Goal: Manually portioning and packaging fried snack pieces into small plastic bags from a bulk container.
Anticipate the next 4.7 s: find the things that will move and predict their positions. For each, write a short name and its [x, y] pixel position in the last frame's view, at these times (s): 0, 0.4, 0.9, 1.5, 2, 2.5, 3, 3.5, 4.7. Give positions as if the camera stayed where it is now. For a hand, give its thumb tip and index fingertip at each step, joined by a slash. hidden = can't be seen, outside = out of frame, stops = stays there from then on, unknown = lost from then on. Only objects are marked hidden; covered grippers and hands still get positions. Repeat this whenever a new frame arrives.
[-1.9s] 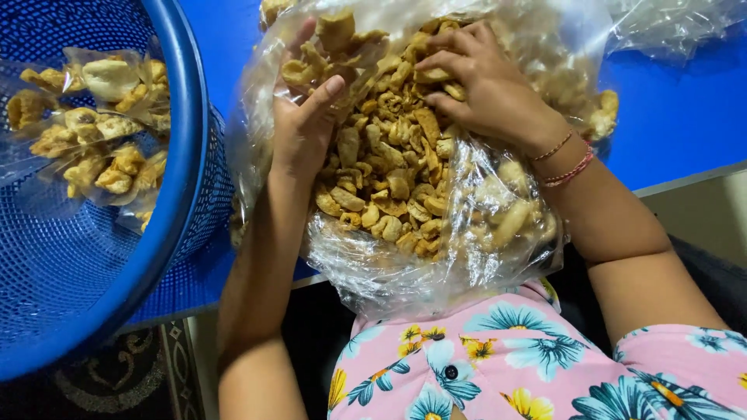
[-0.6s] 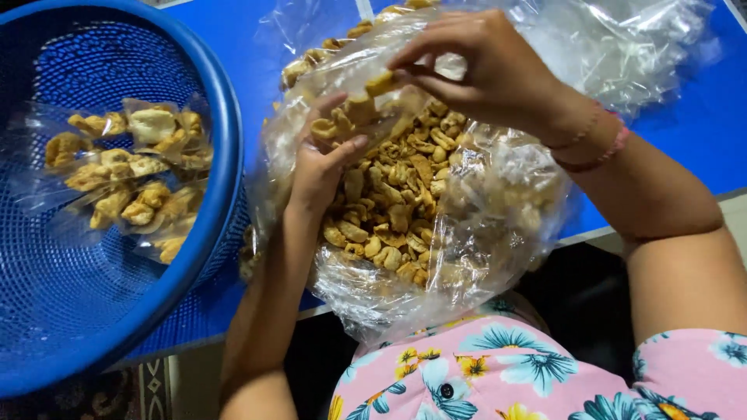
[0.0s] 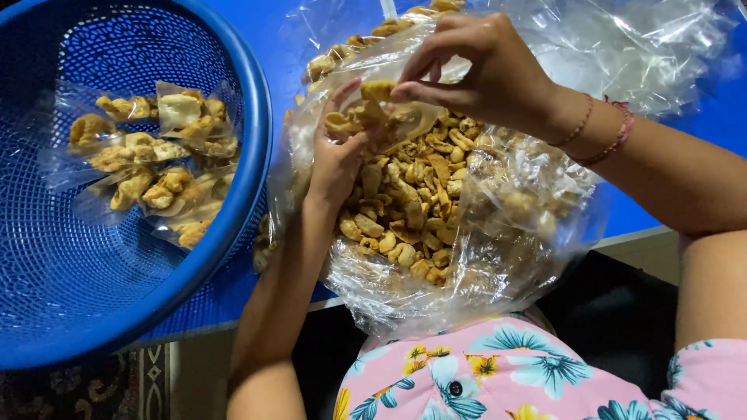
small clear plastic snack bag: [368, 119] [369, 109] [359, 91] [80, 40] [185, 81] stops
small clear plastic snack bag: hidden hidden hidden hidden hidden hidden hidden [615, 54] [471, 100]
small golden fried snack piece: [377, 90] [379, 95] [364, 78] hidden hidden hidden hidden hidden hidden
left hand: [378, 131]/[359, 83] [367, 128]/[357, 90] [360, 124]/[359, 91] [370, 114]/[376, 104] [373, 115]/[378, 103] [374, 114]/[379, 106] [379, 121]/[384, 112] [382, 123]/[387, 114] [423, 126]/[392, 71]
right hand: [397, 101]/[405, 86] [413, 54]/[412, 38] [391, 53]/[375, 58] [109, 24]/[154, 45] [298, 40]/[299, 42] [545, 50]/[589, 15] [605, 37]/[629, 31] [611, 24]/[615, 27] [532, 130]/[547, 104]

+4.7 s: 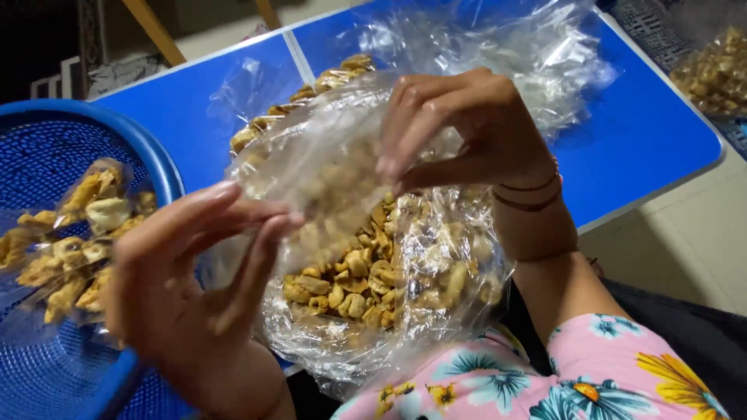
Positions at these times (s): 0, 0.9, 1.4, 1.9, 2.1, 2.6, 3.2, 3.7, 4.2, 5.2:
small clear plastic snack bag: [321, 187] [360, 200] [335, 182] [362, 193] [352, 189] [326, 174] [352, 180] [340, 178] [237, 205] [192, 225]
left hand: [282, 218]/[222, 190] [335, 222]/[343, 212] [354, 215]/[325, 209] [375, 199]/[347, 196] [358, 190]/[336, 184] [317, 161]/[301, 162] [358, 173]/[349, 171] [350, 193]/[328, 167] [202, 185]/[216, 157] [157, 204]/[160, 170]
right hand: [394, 194]/[394, 173] [382, 196]/[376, 181] [374, 181]/[395, 127] [358, 202]/[353, 175] [368, 175]/[354, 156] [349, 178]/[329, 157] [358, 187]/[341, 184] [367, 189]/[345, 174] [374, 207]/[356, 193] [372, 195]/[307, 185]

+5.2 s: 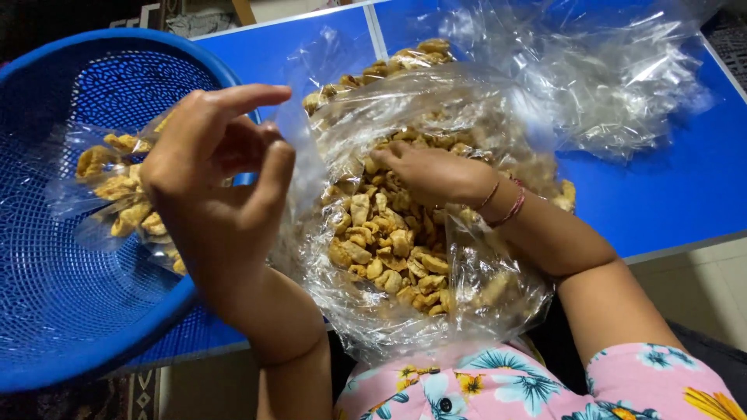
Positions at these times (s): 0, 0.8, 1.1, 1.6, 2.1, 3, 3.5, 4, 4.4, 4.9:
small clear plastic snack bag: [295, 157] [293, 169] [299, 173] [342, 187] [398, 192] [373, 198] [374, 197] [373, 201] [375, 206] [383, 211]
pale fried snack piece: hidden hidden hidden [456, 250] [424, 234] [368, 206] [366, 207] [366, 210] [368, 212] [377, 213]
left hand: [269, 130]/[283, 98] [266, 164]/[283, 118] [271, 170]/[289, 128] [331, 162]/[350, 151] [391, 182]/[412, 166] [374, 163]/[381, 147] [375, 161]/[381, 142] [372, 165]/[380, 146] [379, 167]/[386, 152] [399, 166]/[403, 155]
right hand: [433, 176]/[369, 155] [416, 232]/[398, 212] [431, 231]/[415, 220] [489, 269]/[482, 265] [395, 235]/[391, 241] [462, 204]/[452, 196] [418, 183]/[410, 163] [426, 230]/[406, 206] [456, 248]/[438, 226] [450, 211]/[441, 205]

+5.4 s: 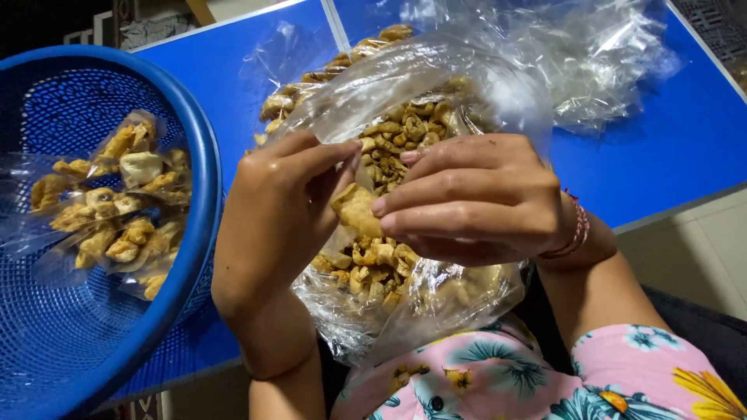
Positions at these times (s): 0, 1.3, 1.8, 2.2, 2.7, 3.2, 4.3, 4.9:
small clear plastic snack bag: [344, 216] [387, 94] [372, 102] [174, 112] [205, 116] [238, 104] [317, 111] [391, 99]
large flat fried snack piece: [358, 210] [380, 83] [360, 96] [166, 109] [197, 114] [233, 100] [301, 112] [356, 107]
round curled fried snack piece: hidden hidden hidden hidden hidden hidden [462, 73] [410, 81]
left hand: [360, 164]/[362, 147] [353, 97]/[276, 21] [388, 128]/[366, 79] [251, 93]/[192, 64] [279, 100]/[195, 68] [297, 105]/[235, 66] [346, 130]/[318, 88] [395, 118]/[376, 74]
right hand: [401, 238]/[384, 222] [426, 148]/[422, 131] [430, 126]/[408, 96] unknown

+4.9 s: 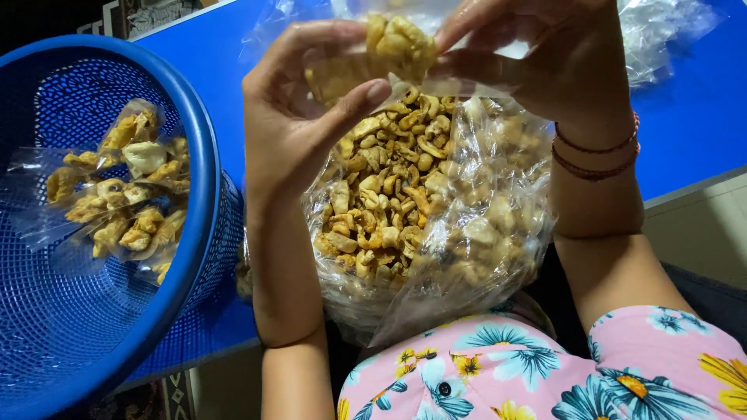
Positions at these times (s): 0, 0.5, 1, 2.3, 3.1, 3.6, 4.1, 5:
small clear plastic snack bag: [379, 68] [373, 65] [210, 74] [210, 78] [222, 67] [280, 61] [302, 55] [355, 62]
round curled fried snack piece: [400, 47] [364, 56] [218, 65] [218, 73] [227, 61] [278, 56] [288, 53] [323, 66]
chunky pale fried snack piece: hidden hidden hidden [422, 187] [442, 83] [476, 20] [430, 24] [384, 56]
left hand: [382, 88]/[359, 39] [393, 92]/[367, 41] [300, 90]/[260, 49] [295, 97]/[250, 53] [303, 89]/[262, 42] [337, 89]/[314, 40] [345, 78]/[323, 32] [383, 105]/[360, 48]
right hand: [437, 67]/[449, 46] [433, 69]/[427, 48] [482, 25]/[473, 38] [426, 181]/[396, 138] [456, 115]/[415, 69] [482, 76]/outside [448, 50]/[476, 14] [434, 94]/[415, 63]

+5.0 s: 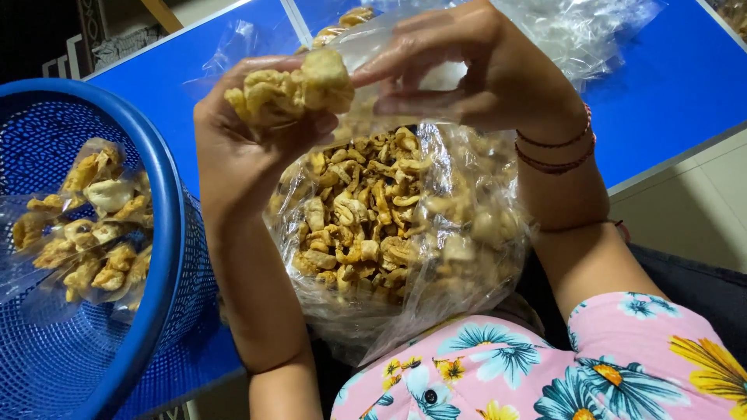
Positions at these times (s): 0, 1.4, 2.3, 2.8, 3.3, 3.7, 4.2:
small clear plastic snack bag: [298, 89] [193, 82] [258, 78] [282, 69] [277, 60] [309, 76] [302, 80]
round curled fried snack piece: [266, 96] [164, 95] [231, 88] [255, 79] [246, 74] [271, 85] [253, 86]
chunky pale fried snack piece: [326, 81] [224, 58] [287, 59] [305, 54] [292, 47] [327, 65] [309, 70]
small fried snack piece: hidden hidden [418, 12] [379, 31] [382, 56] [364, 76] [343, 94]
left hand: [332, 127]/[301, 75] [251, 102]/[211, 49] [304, 103]/[273, 57] [318, 91]/[293, 42] [309, 91]/[286, 43] [339, 111]/[312, 60] [320, 121]/[297, 56]
right hand: [381, 111]/[357, 85] [403, 190]/[397, 195] [426, 41]/outside [376, 51]/[425, 15] [405, 28]/[428, 16] [383, 99]/[383, 85] [381, 100]/[360, 93]

